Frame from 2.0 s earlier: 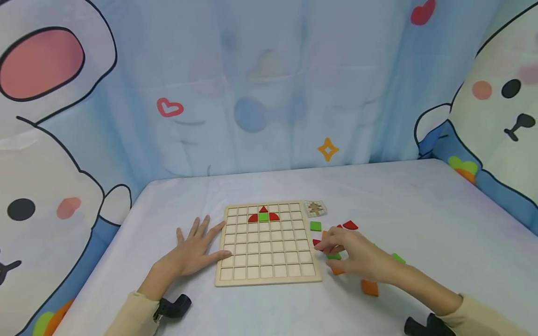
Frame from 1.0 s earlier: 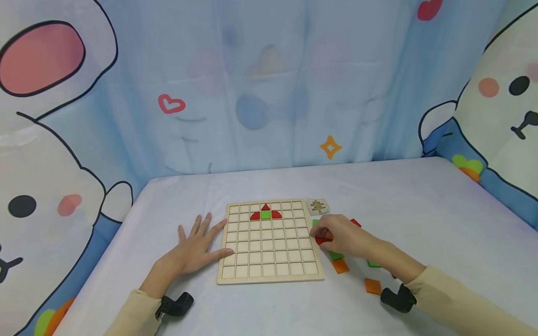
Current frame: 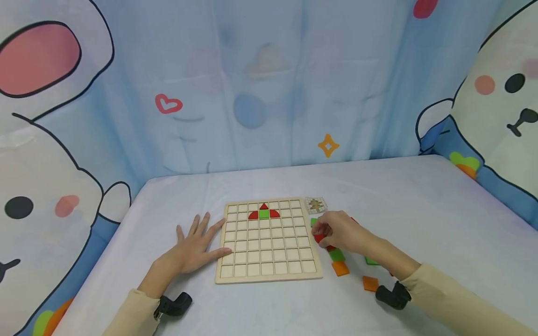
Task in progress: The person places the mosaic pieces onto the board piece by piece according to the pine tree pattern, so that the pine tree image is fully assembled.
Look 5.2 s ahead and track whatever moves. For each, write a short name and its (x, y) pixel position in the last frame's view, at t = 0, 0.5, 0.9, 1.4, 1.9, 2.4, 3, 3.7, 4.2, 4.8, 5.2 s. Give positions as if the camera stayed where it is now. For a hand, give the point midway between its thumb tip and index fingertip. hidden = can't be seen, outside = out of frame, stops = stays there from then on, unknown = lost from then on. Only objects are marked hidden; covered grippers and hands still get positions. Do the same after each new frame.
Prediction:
red quarter-circle mosaic piece: (319, 238) (318, 237) (307, 228) (261, 221) (247, 223) (241, 224) stops
right hand: (328, 239) (328, 239) (317, 231) (275, 223) (263, 222) (258, 219) (257, 220) (256, 222) (258, 223) (306, 245) (346, 254)

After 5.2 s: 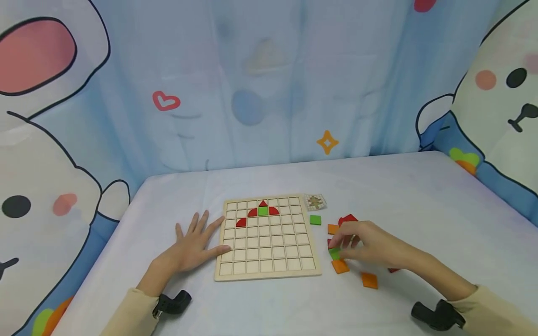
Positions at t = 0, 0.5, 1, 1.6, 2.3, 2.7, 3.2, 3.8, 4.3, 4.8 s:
green square mosaic piece: (371, 254) (371, 254) (372, 257) (372, 257) (373, 257) (372, 259) (357, 243) (283, 223) (252, 221) (251, 221)
right hand: (346, 251) (375, 255) (379, 255) (380, 254) (382, 255) (382, 256) (365, 242) (295, 221) (265, 216) (264, 217)

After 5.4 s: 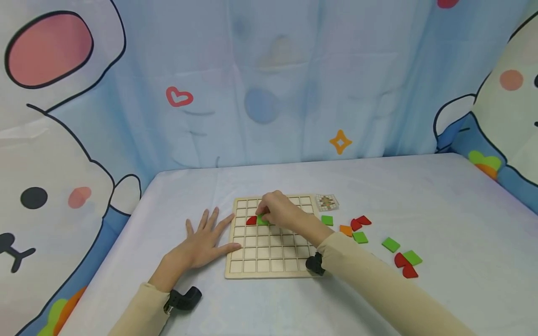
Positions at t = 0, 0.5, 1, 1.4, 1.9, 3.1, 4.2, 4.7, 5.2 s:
right hand: (275, 216) (275, 217) (275, 217) (275, 218) (278, 218) (358, 276) (363, 267) stops

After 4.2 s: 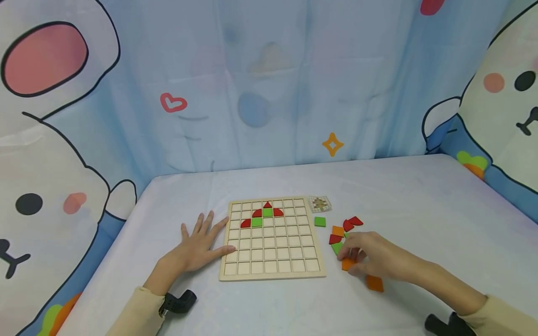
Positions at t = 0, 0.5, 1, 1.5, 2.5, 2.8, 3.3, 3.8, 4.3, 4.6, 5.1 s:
orange square mosaic piece: (348, 265) (347, 264) (346, 263) (347, 264) (284, 223) (268, 218) (268, 221) stops
right hand: (355, 266) (356, 265) (357, 263) (356, 263) (298, 219) (283, 214) (280, 217) (280, 216) (278, 218) (280, 218) (285, 219)

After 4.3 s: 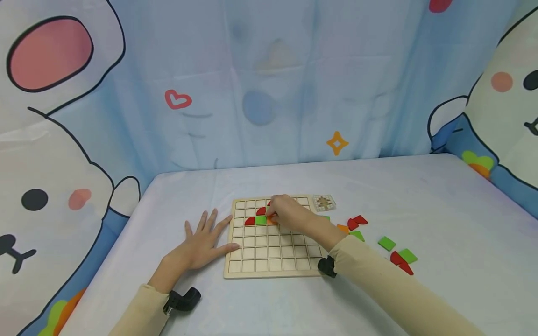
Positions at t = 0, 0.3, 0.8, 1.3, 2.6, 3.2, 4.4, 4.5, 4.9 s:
green square mosaic piece: (342, 248) (342, 248) (342, 248) (342, 248) (346, 247) (345, 252) (344, 251) (342, 249) (318, 235)
right hand: (283, 217) (284, 217) (289, 218) (327, 234) (351, 251) (352, 252) (349, 247) (348, 245) (328, 232)

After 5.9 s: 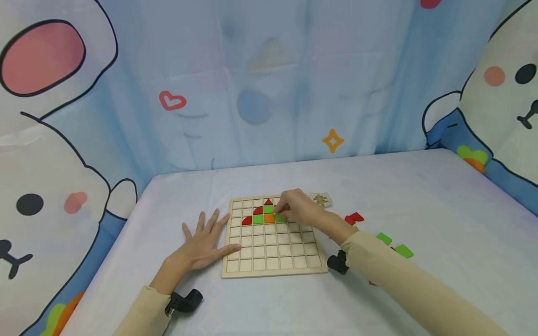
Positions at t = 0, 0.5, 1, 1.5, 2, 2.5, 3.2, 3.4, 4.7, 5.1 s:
right hand: (292, 213) (291, 214) (292, 214) (297, 216) (324, 230) (344, 240) (343, 235) stops

